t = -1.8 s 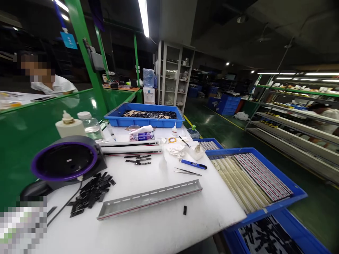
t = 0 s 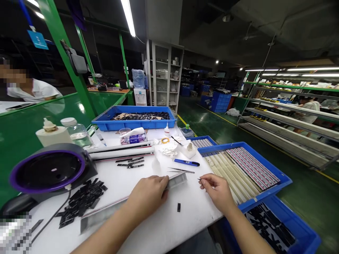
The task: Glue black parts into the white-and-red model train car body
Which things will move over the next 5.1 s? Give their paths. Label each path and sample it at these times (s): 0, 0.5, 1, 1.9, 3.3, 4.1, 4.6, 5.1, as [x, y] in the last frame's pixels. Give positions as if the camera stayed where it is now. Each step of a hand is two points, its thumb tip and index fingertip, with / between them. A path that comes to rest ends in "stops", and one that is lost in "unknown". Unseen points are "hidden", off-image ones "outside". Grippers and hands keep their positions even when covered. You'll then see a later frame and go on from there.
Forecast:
white-and-red model train car body: [135, 202] [125, 197] [124, 198] [121, 198] [110, 198] [111, 202] stops
small black plastic part: [200, 180] [175, 176] [173, 175] [170, 173] [161, 169] [164, 173] stops
translucent white glue bottle: [156, 164] [156, 164] [156, 164] [156, 164] [176, 147] [181, 153] [179, 155] [179, 155]
left hand: [164, 190]/[166, 186] [154, 189]/[160, 178] [152, 186]/[157, 172] [149, 186]/[155, 173] [153, 178]/[164, 175] [160, 178]/[165, 176] [160, 178]/[165, 177] unknown
right hand: [202, 179]/[199, 179] [178, 176]/[176, 179] [180, 181]/[174, 179] [179, 180]/[170, 174] [175, 147]/[173, 144] [174, 151]/[173, 159] [171, 153]/[172, 161] [170, 153]/[172, 162]

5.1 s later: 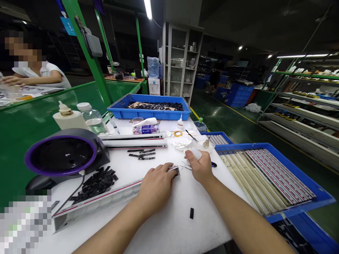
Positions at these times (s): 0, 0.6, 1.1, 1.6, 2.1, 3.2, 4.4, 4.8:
translucent white glue bottle: [195, 154] [195, 153] [196, 153] [195, 153] [196, 153] [193, 141] [180, 153] [180, 153]
thin applicator stick: hidden hidden hidden hidden hidden hidden [207, 140] [200, 150]
right hand: [186, 150]/[187, 160] [186, 151]/[186, 161] [187, 151]/[187, 161] [187, 150]/[188, 161] [187, 151]/[189, 161] [191, 143]/[190, 138] [211, 135]/[213, 140] [207, 140]/[211, 145]

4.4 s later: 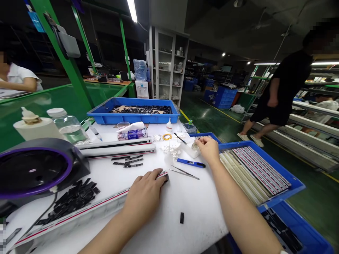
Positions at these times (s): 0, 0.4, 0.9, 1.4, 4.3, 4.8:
white-and-red model train car body: [101, 209] [101, 211] [101, 211] [100, 211] hidden [133, 225]
small black plastic part: [182, 218] [182, 218] [182, 218] [182, 218] hidden outside
thin applicator stick: [195, 143] [188, 154] [172, 168] [171, 169] hidden hidden
right hand: [199, 138]/[201, 142] [194, 143]/[198, 147] [171, 162]/[177, 165] [171, 161]/[176, 164] [202, 203]/[206, 206] outside

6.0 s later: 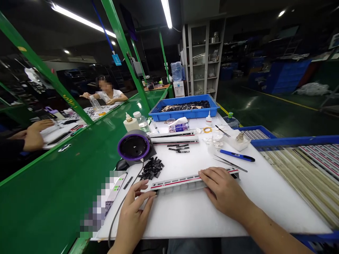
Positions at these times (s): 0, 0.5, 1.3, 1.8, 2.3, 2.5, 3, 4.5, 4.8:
translucent white glue bottle: [211, 148] [211, 148] [211, 148] [211, 148] [211, 148] [211, 148] [211, 148] [165, 177] [163, 178]
left hand: [152, 196]/[155, 195] [157, 200]/[157, 193] [160, 196]/[157, 192] [159, 196]/[157, 192] [161, 196]/[157, 193] stops
right hand: [207, 185]/[198, 174] [207, 185]/[198, 174] [208, 185]/[199, 174] [207, 184]/[199, 175] [207, 185]/[199, 174] [207, 185]/[200, 173] [213, 162]/[212, 150] [152, 178]/[158, 186] [151, 179]/[157, 188]

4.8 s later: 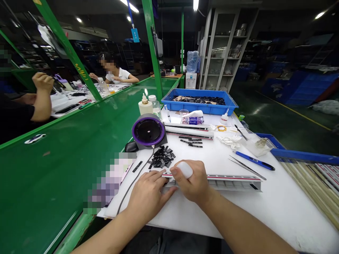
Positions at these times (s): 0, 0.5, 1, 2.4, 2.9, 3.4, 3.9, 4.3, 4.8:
white-and-red model train car body: [212, 181] [211, 181] [211, 181] [211, 181] [211, 180] [206, 180] stops
translucent white glue bottle: [184, 169] [180, 171] [179, 170] [182, 169] [182, 169] [255, 132] [219, 141] [215, 143] [215, 143]
left hand: [174, 186]/[170, 180] [174, 185]/[172, 176] [174, 185]/[171, 175] [174, 184]/[169, 178] [174, 185]/[168, 180] [173, 184]/[166, 184] [172, 184]/[165, 185] [173, 185]/[166, 183] [174, 185]/[167, 180]
right hand: [172, 168]/[175, 179] [169, 168]/[171, 179] [169, 168]/[170, 178] [172, 168]/[175, 180] [172, 168]/[176, 180] [254, 128]/[247, 128] [217, 144]/[216, 139] [231, 143]/[229, 134] [267, 130]/[267, 133]

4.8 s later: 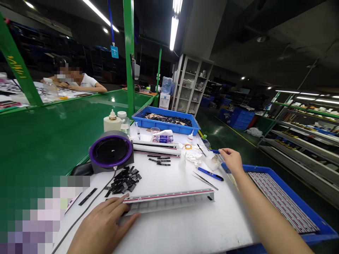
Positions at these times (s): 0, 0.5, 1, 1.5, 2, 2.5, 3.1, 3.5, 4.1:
thin applicator stick: [216, 153] [232, 153] [166, 197] [132, 217] [145, 212] [224, 151] hidden hidden hidden
left hand: [137, 214]/[130, 209] [137, 214]/[129, 210] [137, 215]/[128, 215] [136, 215]/[129, 217] [137, 215]/[128, 215] [137, 212]/[129, 213] [136, 211]/[129, 213] [138, 210]/[129, 210] [127, 213]/[125, 211]
right hand: [219, 151]/[219, 153] [241, 150]/[241, 156] [179, 190]/[177, 196] [142, 212]/[139, 217] [157, 209]/[156, 213] [229, 148]/[230, 151] [221, 174]/[219, 169] [215, 205]/[207, 187] [213, 203]/[209, 187]

